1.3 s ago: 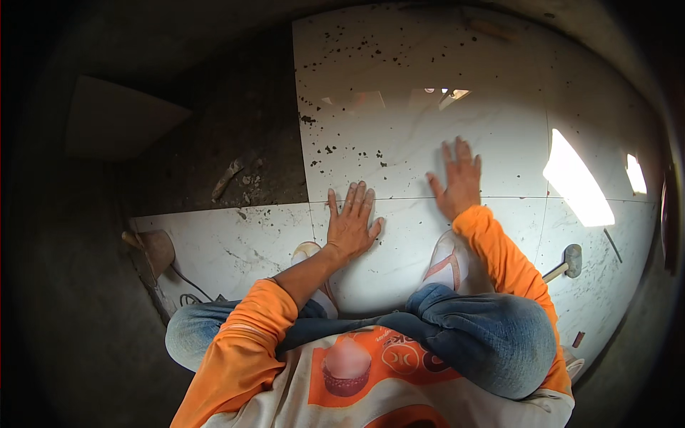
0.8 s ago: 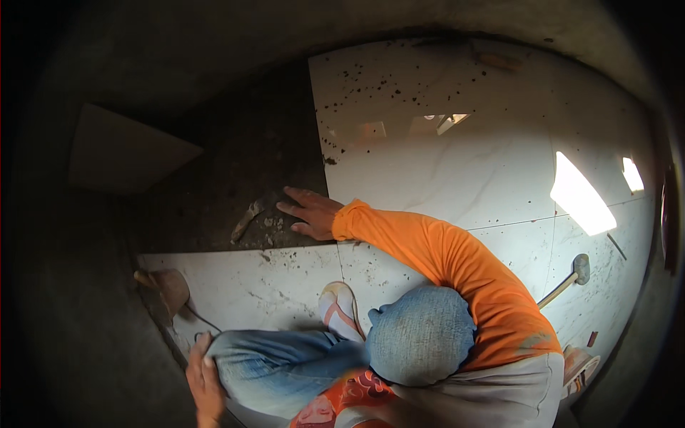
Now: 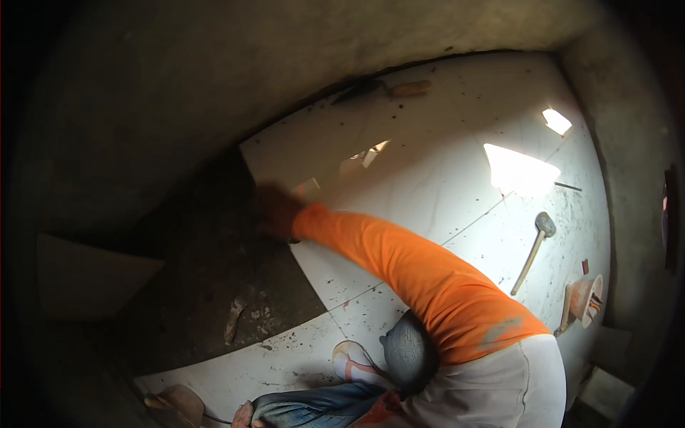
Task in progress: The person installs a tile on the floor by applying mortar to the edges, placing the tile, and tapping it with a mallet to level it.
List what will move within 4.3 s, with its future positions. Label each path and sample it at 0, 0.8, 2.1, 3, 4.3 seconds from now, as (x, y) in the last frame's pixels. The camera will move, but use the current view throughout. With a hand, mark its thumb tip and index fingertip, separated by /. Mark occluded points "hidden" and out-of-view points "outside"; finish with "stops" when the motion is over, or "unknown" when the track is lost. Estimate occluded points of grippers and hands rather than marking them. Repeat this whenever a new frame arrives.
pointed trowel with wooden handle: (381, 89) (371, 177) (452, 427) (434, 339) (390, 372)
mortar-stained putty knife: (237, 311) (237, 311) (237, 311) (237, 311) (239, 414)
left hand: (261, 422)/(249, 406) (314, 421)/(302, 414) outside (244, 328)/(231, 318) outside
right hand: (260, 227)/(253, 205) (400, 198)/(405, 180) outside (433, 332)/(434, 343) (271, 421)/outside

